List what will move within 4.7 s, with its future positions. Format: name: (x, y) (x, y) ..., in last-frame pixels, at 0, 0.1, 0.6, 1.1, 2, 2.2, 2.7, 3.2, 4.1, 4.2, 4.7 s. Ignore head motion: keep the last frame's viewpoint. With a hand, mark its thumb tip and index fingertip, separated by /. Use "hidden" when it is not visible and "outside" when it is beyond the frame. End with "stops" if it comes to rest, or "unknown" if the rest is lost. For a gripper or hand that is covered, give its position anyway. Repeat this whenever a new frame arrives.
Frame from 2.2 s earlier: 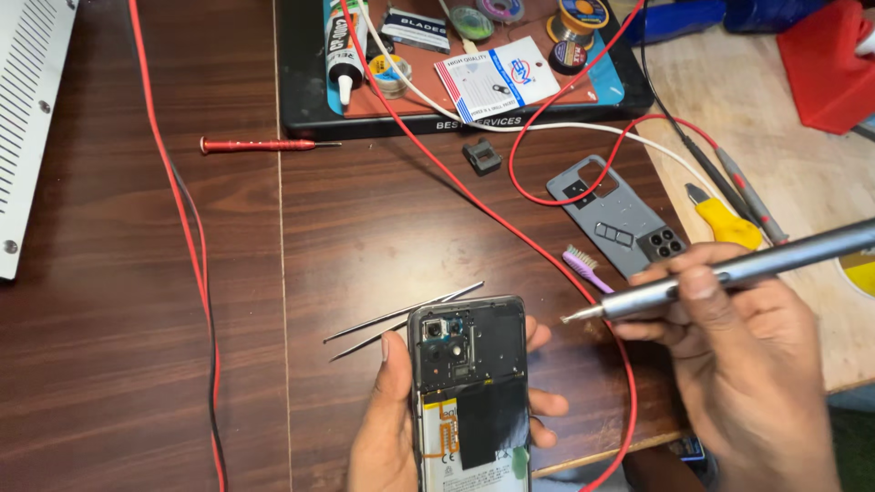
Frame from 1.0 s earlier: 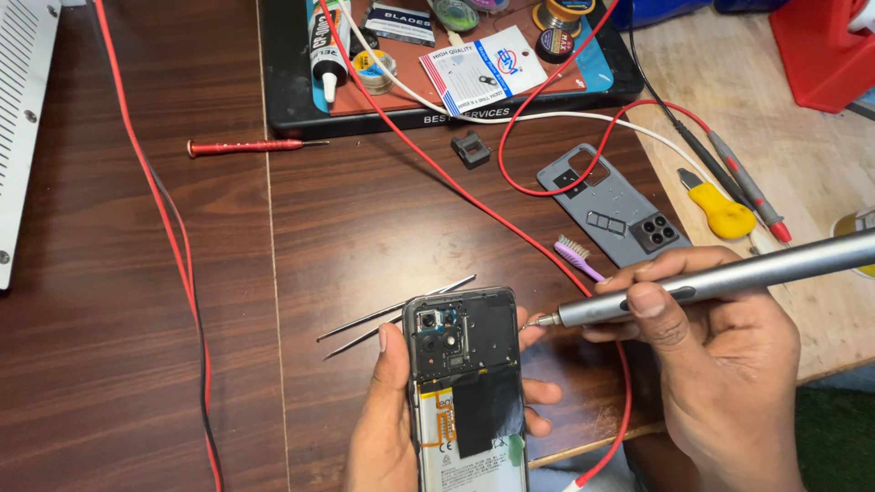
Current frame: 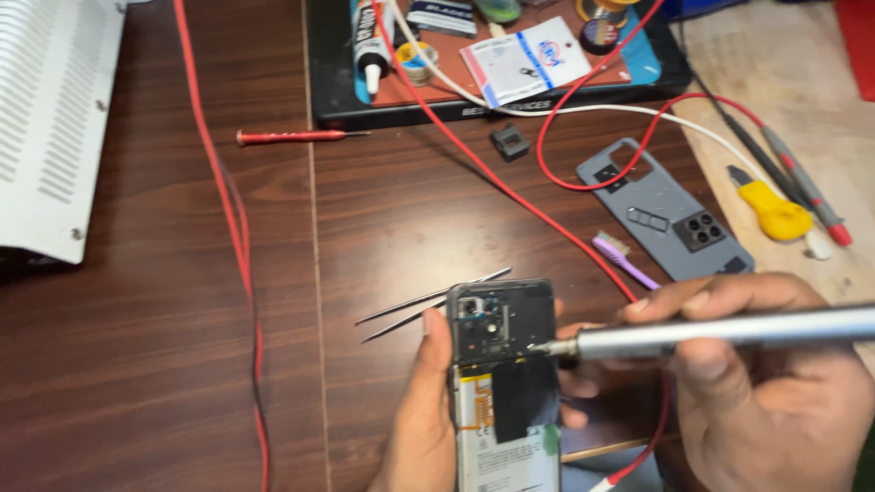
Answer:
opened smartphone with exposed battery: (506, 398) (497, 400) (473, 408) (470, 424) (449, 451) (450, 451) (455, 456) (407, 474) (417, 463) (427, 462) (468, 473)
silver electric screwdriver: (722, 332) (678, 362) (621, 358) (600, 474) (566, 478) (567, 481) (568, 484) (724, 373) (703, 375) (707, 375) (680, 330)
left hand: (416, 313)/(545, 305) (411, 319)/(541, 314) (390, 323)/(515, 322) (395, 333)/(527, 341) (378, 355)/(505, 357) (378, 354)/(508, 359) (386, 358)/(512, 369) (295, 390)/(421, 311) (295, 375)/(432, 321) (312, 374)/(446, 322) (379, 372)/(503, 338)
right hand: (698, 340)/(697, 312) (639, 380)/(653, 342) (551, 369)/(581, 335) (524, 458)/(557, 415) (529, 481)/(551, 451) outside/(532, 453) (534, 476)/(556, 441) (684, 367)/(718, 354) (616, 392)/(629, 370) (625, 387)/(637, 368) (651, 337)/(665, 329)

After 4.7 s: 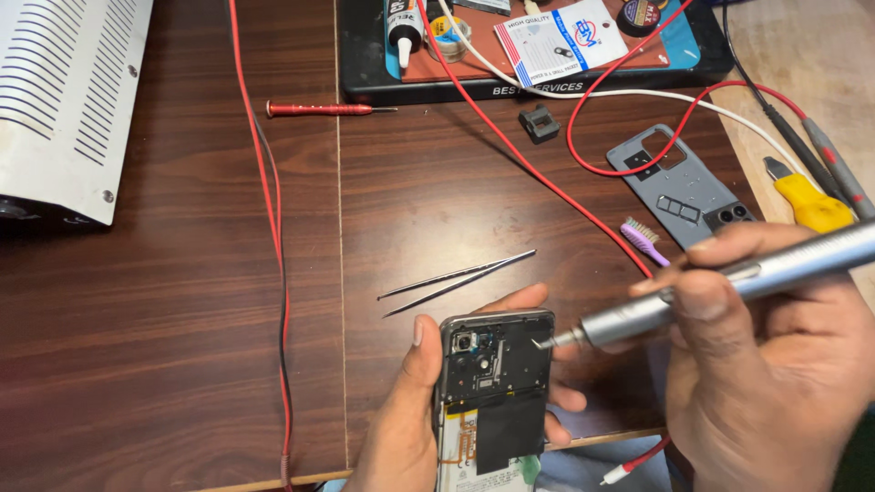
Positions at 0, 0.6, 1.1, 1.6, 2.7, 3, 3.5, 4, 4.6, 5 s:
opened smartphone with exposed battery: (492, 420) (476, 421) (484, 420) (483, 421) (487, 426) (490, 422) (490, 419) (481, 416) (521, 380) (512, 387)
silver electric screwdriver: (725, 283) (671, 249) (685, 247) (687, 249) (629, 412) (623, 415) (616, 413) (816, 368) outside outside
purple and green toothbrush: (656, 254) (656, 254) (656, 254) (656, 254) (656, 254) (656, 254) (656, 254) (656, 254) (729, 286) (716, 269)
left hand: (409, 316)/(532, 296) (399, 314)/(526, 298) (408, 316)/(529, 298) (407, 314)/(530, 300) (416, 327)/(531, 303) (418, 322)/(530, 301) (419, 317)/(532, 296) (396, 315)/(529, 297) (439, 282)/(544, 258) (424, 284)/(537, 264)
right hand: (693, 288)/(707, 285) (609, 252)/(627, 245) (626, 256)/(641, 245) (629, 267)/(649, 254) (629, 392)/(611, 350) (621, 419)/(646, 390) (591, 421)/(621, 391) (723, 324)/(750, 298) (793, 186)/(831, 165) (829, 181)/(844, 171)

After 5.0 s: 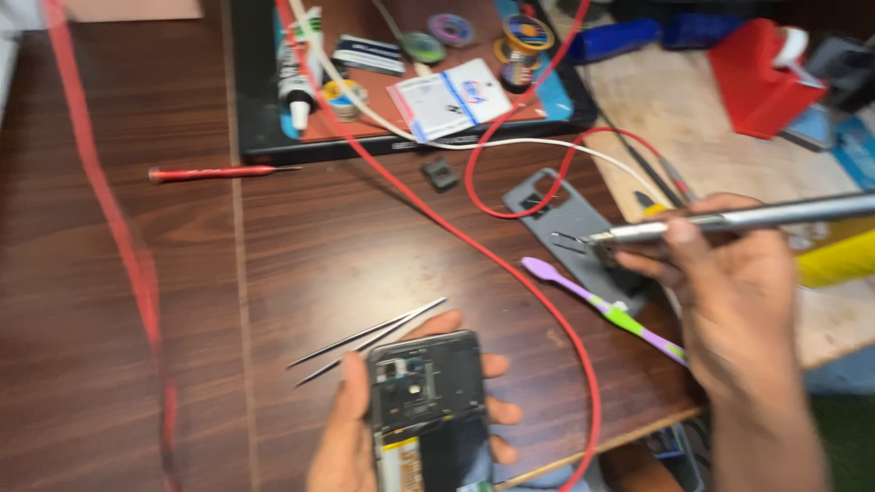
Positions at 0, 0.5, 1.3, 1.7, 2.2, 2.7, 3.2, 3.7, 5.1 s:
silver electric screwdriver: (738, 219) (595, 302) (588, 327) (571, 412) (561, 409) (555, 403) (747, 218) (749, 214) (564, 430)
left hand: (339, 352)/(450, 315) (364, 343)/(478, 312) (363, 341)/(478, 310) (360, 348)/(473, 316) (356, 354)/(470, 316) (361, 347)/(471, 313) (339, 343)/(455, 313) (353, 339)/(459, 311) (361, 337)/(467, 308)
right hand: (673, 221)/(683, 211) (541, 319)/(556, 285) (527, 340)/(567, 302) (494, 394)/(535, 372) (493, 394)/(542, 361) (483, 386)/(547, 348) (671, 210)/(711, 187) (644, 226)/(672, 203) (599, 424)/(553, 387)

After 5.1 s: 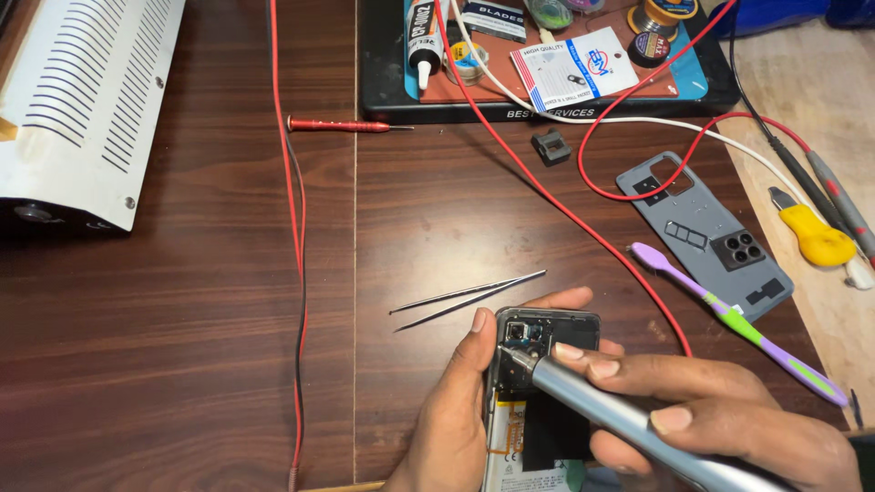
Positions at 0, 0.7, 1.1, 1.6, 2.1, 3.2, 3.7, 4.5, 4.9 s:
opened smartphone with exposed battery: (539, 417) (536, 417) (537, 422) (545, 436) (550, 439) (501, 388) (512, 377) (528, 390) (526, 390)
silver electric screwdriver: (656, 436) (652, 435) (647, 442) (685, 454) (690, 454) outside outside (799, 309) (790, 315)
left hand: (477, 310)/(578, 299) (475, 307)/(579, 300) (475, 316)/(578, 311) (481, 327)/(587, 313) (485, 329)/(590, 317) (415, 298)/(539, 300) (418, 296)/(546, 292) (431, 299)/(583, 292) (431, 300)/(576, 293)
right hand: (699, 438)/(647, 391) (613, 438)/(655, 410) (595, 431)/(631, 396) (595, 425)/(650, 400) (606, 431)/(647, 406) (819, 250)/(863, 229) (828, 247)/(869, 227) (763, 308)/(769, 281) (727, 315)/(747, 293)

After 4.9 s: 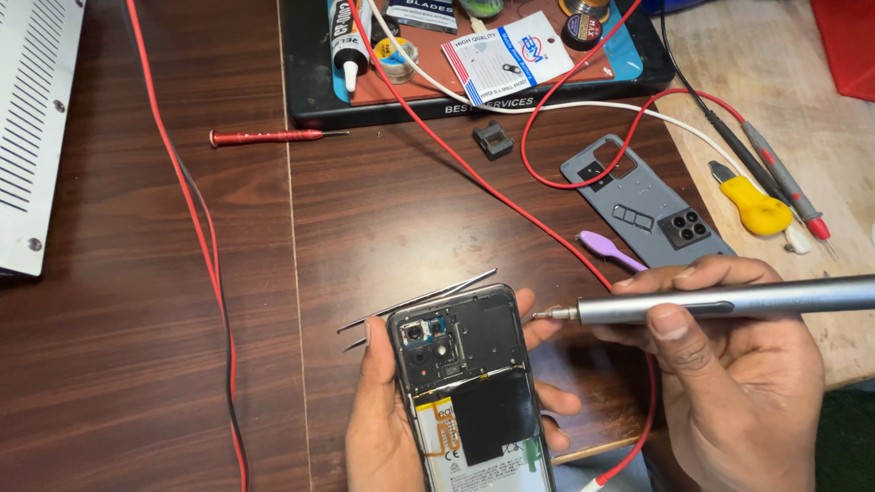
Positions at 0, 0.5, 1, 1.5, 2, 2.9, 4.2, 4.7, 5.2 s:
opened smartphone with exposed battery: (469, 406) (482, 415) (486, 418) (488, 423) (488, 423) (503, 433) (486, 424) (497, 424) (477, 407)
silver electric screwdriver: (722, 302) (739, 332) (744, 362) (754, 402) (741, 407) (752, 408) outside (798, 305) (746, 330)
left hand: (363, 322)/(515, 297) (373, 326)/(524, 306) (383, 328)/(534, 308) (386, 330)/(530, 302) (386, 338)/(524, 310) (402, 339)/(542, 316) (384, 333)/(526, 313) (395, 331)/(529, 299) (363, 324)/(524, 303)
right hand: (663, 307)/(682, 281) (659, 328)/(699, 303) (660, 340)/(719, 327) (679, 373)/(759, 354) (648, 372)/(727, 349) (633, 369)/(704, 352) (760, 211)/(798, 192) (759, 316)/(769, 283) (670, 329)/(704, 306)

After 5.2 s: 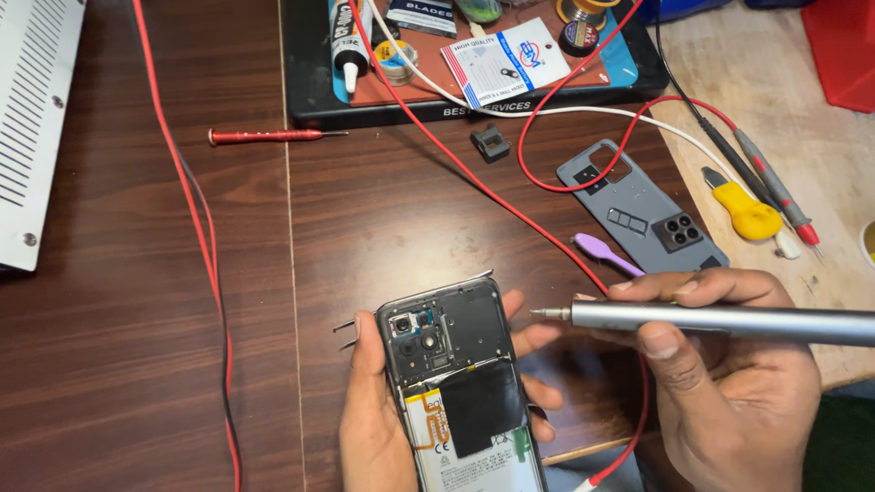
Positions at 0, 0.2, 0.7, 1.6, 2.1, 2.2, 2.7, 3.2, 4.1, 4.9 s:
opened smartphone with exposed battery: (461, 396) (460, 395) (465, 399) (474, 404) (472, 415) (468, 417) (464, 418) (471, 426) (464, 418) (480, 353)
silver electric screwdriver: (719, 321) (713, 336) (718, 351) (742, 363) (701, 411) (686, 407) (667, 388) (687, 391) (730, 433) hidden
left hand: (351, 314)/(509, 296) (353, 318)/(504, 300) (357, 322)/(509, 306) (367, 321)/(515, 300) (370, 329)/(515, 316) (365, 320)/(521, 312) (374, 326)/(519, 316) (375, 334)/(523, 331) (353, 327)/(508, 309) (376, 331)/(494, 285)
right hand: (648, 321)/(680, 298) (637, 341)/(678, 317) (630, 343)/(682, 321) (655, 343)/(718, 326) (585, 368)/(661, 338) (575, 365)/(656, 334) (569, 361)/(632, 331) (566, 359)/(628, 324) (679, 457)/(717, 409) (723, 411)/(734, 384)

